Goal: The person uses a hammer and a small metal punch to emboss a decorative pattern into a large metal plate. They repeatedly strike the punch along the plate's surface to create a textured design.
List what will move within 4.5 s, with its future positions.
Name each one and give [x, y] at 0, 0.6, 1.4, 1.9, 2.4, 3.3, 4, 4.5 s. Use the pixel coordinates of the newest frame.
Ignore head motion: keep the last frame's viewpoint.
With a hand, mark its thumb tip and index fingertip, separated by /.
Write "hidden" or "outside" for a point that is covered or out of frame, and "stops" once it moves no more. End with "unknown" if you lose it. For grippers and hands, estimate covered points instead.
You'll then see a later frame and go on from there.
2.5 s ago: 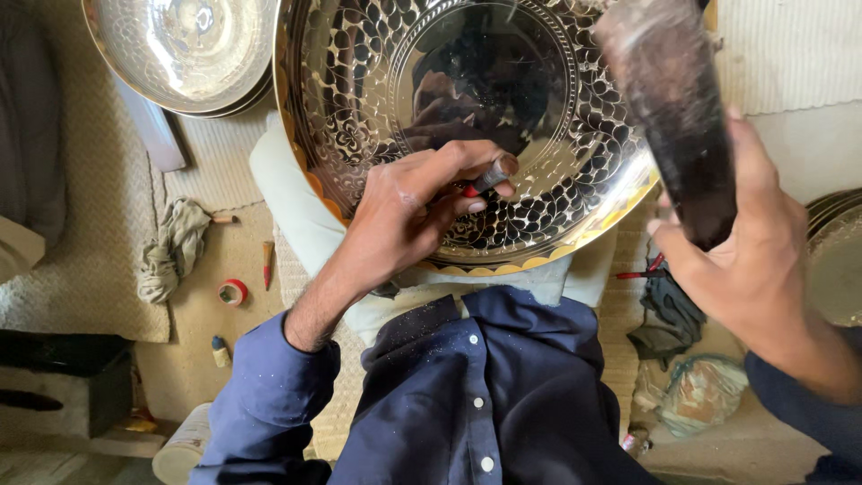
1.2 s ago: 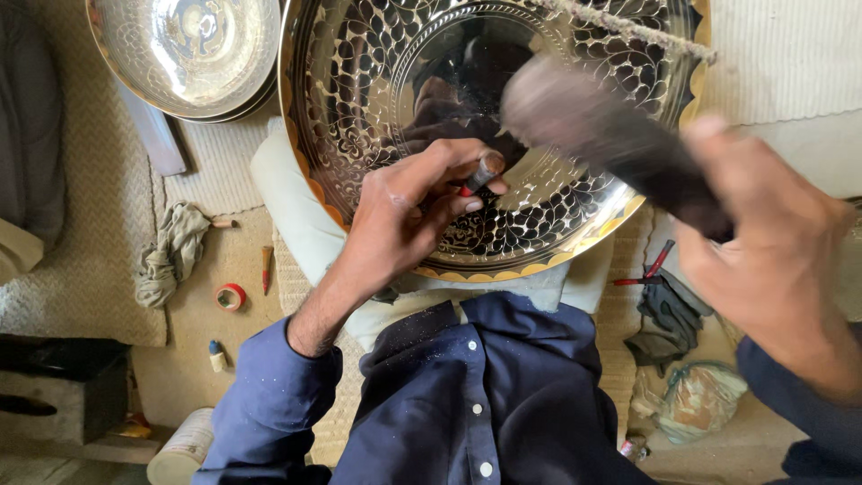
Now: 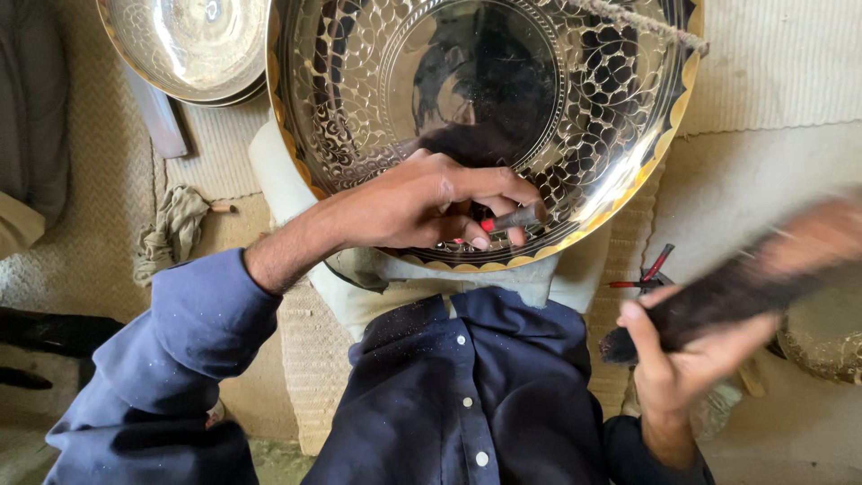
dark wooden mallet: [738, 283] [600, 249] [633, 215] [701, 186] [604, 225] [750, 239] [783, 250] [601, 161]
metal punch with red band: [509, 221] [508, 224] [514, 213] [515, 215] [511, 219] [487, 175] [492, 189] [503, 191]
left hand: [467, 222]/[541, 202] [470, 227]/[544, 203] [468, 216]/[542, 186] [468, 225]/[540, 191] [461, 224]/[527, 207] [476, 197]/[514, 158] [479, 217]/[499, 163] [473, 215]/[510, 160]
right hand: [636, 303]/[753, 285] [610, 308]/[643, 269] [627, 273]/[686, 202] [624, 270]/[692, 188] [649, 273]/[652, 210] [636, 275]/[738, 243] [687, 254]/[837, 222] [663, 234]/[676, 173]

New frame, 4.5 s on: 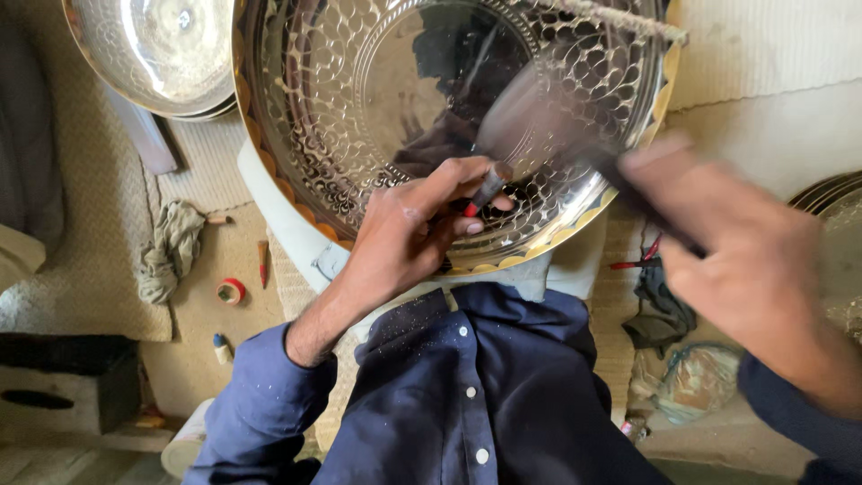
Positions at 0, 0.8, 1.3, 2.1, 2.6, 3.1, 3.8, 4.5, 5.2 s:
dark wooden mallet: [586, 151] [569, 162] [602, 125] [596, 148] [623, 118] [601, 142] [560, 149] [570, 106] [560, 149]
metal punch with red band: [483, 193] [464, 192] [468, 185] [473, 189] [475, 188] [454, 183] [463, 187] [460, 181] [463, 188]
left hand: [456, 218]/[487, 161] [468, 209]/[464, 153] [468, 210]/[470, 158] [464, 212]/[477, 162] [464, 215]/[480, 168] [466, 203]/[445, 159] [469, 202]/[464, 161] [470, 198]/[456, 154] [469, 199]/[461, 166]
right hand: [654, 221]/[663, 159] [653, 215]/[635, 118] [648, 214]/[643, 108] [661, 219]/[637, 123] [662, 225]/[651, 128] [673, 184]/[673, 97] [681, 199]/[617, 150] [669, 185]/[669, 121] [672, 193]/[610, 107]

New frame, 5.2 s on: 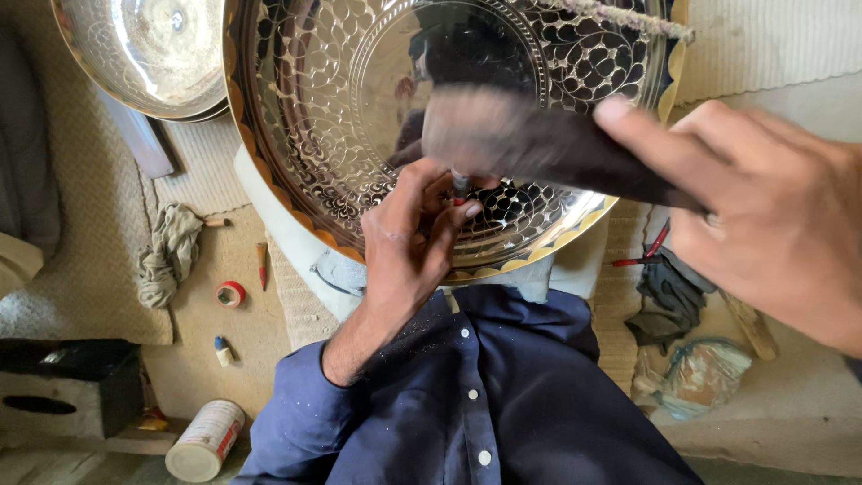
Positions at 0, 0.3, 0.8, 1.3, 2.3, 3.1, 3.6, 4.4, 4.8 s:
dark wooden mallet: [559, 148] [630, 90] [568, 155] [603, 122] [701, 295] [598, 294] [703, 315] [667, 271] [642, 259]
metal punch with red band: [461, 189] [463, 183] [462, 195] [469, 185] [501, 251] [491, 278] [500, 267] stops
left hand: [467, 200]/[458, 167] [466, 201]/[460, 162] [468, 202]/[460, 152] [470, 204]/[467, 159] [469, 265]/[532, 234] [463, 288]/[531, 277] [472, 278]/[538, 260] [472, 271]/[539, 260] [465, 267]/[540, 266]
right hand: [674, 192]/[610, 105] [667, 195]/[643, 94] [676, 190]/[638, 94] [680, 189]/[657, 85] [595, 319]/[659, 282] [604, 324]/[631, 314] [613, 313]/[702, 298] [616, 317]/[662, 274] [639, 303]/[675, 265]

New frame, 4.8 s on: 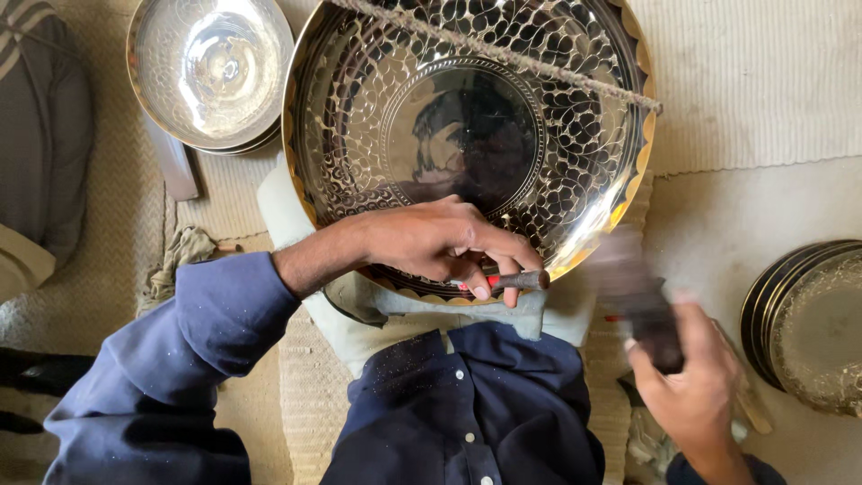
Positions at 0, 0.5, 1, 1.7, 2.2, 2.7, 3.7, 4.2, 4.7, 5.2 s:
dark wooden mallet: [637, 299] [700, 287] [600, 302] [732, 327] [735, 278] [670, 228] [676, 219] [596, 251] [605, 228] [600, 218]
metal punch with red band: [510, 282] [509, 280] [506, 282] [507, 260] [511, 247] [511, 246] [511, 247] [507, 247] [507, 234] [509, 227]
left hand: [474, 282]/[545, 281] [472, 278]/[541, 278] [478, 281]/[547, 269] [465, 256]/[542, 245] [481, 259]/[535, 232] [481, 255]/[537, 226] [473, 252]/[526, 230] [479, 252]/[526, 232] [499, 249]/[534, 213] [503, 253]/[527, 198]
right hand: [635, 343]/[668, 305] [633, 338]/[713, 275] [631, 338]/[645, 297] [637, 321]/[755, 319] [624, 310]/[707, 276] [614, 300]/[665, 232] [623, 295]/[653, 224] [632, 294]/[647, 239] [630, 281]/[654, 230] [636, 265]/[645, 203]

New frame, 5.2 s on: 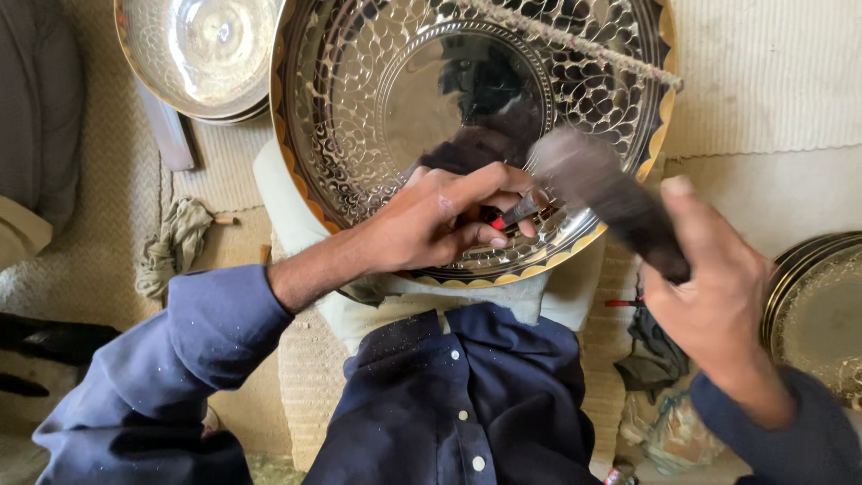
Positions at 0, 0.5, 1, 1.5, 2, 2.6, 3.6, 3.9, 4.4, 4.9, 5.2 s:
dark wooden mallet: [614, 202] [713, 157] [603, 211] [695, 189] [694, 269] [704, 218] [664, 155] [650, 168] [625, 188] [641, 186] [773, 264]
metal punch with red band: [516, 213] [516, 211] [510, 216] [516, 214] [501, 187] [516, 204] [514, 199] [516, 200] [517, 204] [509, 189] [522, 207]
left hand: [508, 240]/[537, 182] [505, 232]/[533, 186] [508, 235]/[521, 198] [498, 231]/[528, 195] [493, 212]/[520, 163] [500, 225]/[535, 177] [495, 213]/[531, 171] [496, 213]/[532, 171] [496, 216]/[532, 174] [508, 193]/[538, 169] [504, 220]/[543, 184]
right hand: [648, 253]/[665, 189] [645, 255]/[670, 197] [654, 253]/[685, 185] [651, 257]/[700, 181] [596, 258]/[699, 235] [648, 260]/[763, 205] [651, 237]/[690, 149] [649, 244]/[694, 154] [669, 241]/[690, 172] [662, 253]/[699, 192] [693, 249]/[738, 234]

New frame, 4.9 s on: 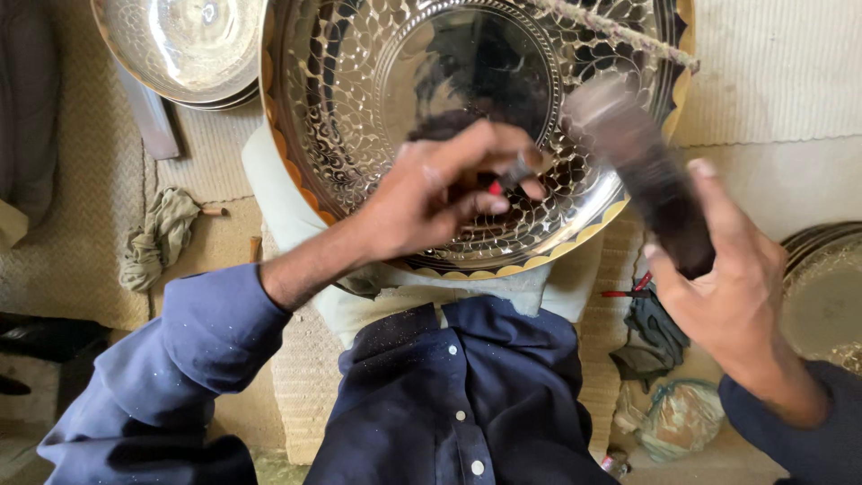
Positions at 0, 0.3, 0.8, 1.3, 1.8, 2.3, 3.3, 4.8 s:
dark wooden mallet: [644, 175] [781, 255] [655, 158] [614, 157] [732, 127] [616, 180] [627, 158] [666, 164]
metal punch with red band: [510, 178] [523, 197] [524, 186] [525, 185] [529, 184] [526, 192] [531, 182] [534, 184]
left hand: [509, 183]/[541, 156] [504, 211]/[546, 172] [509, 206]/[542, 163] [505, 203]/[547, 154] [502, 195]/[545, 159] [497, 201]/[553, 170] [516, 204]/[558, 157] [516, 198]/[559, 151]
right hand: [665, 244]/[705, 181] [697, 240]/[744, 224] [665, 222]/[667, 168] [654, 220]/[710, 136] [659, 216]/[710, 156] [674, 224]/[710, 173] [656, 238]/[712, 170] [680, 235]/[747, 153]

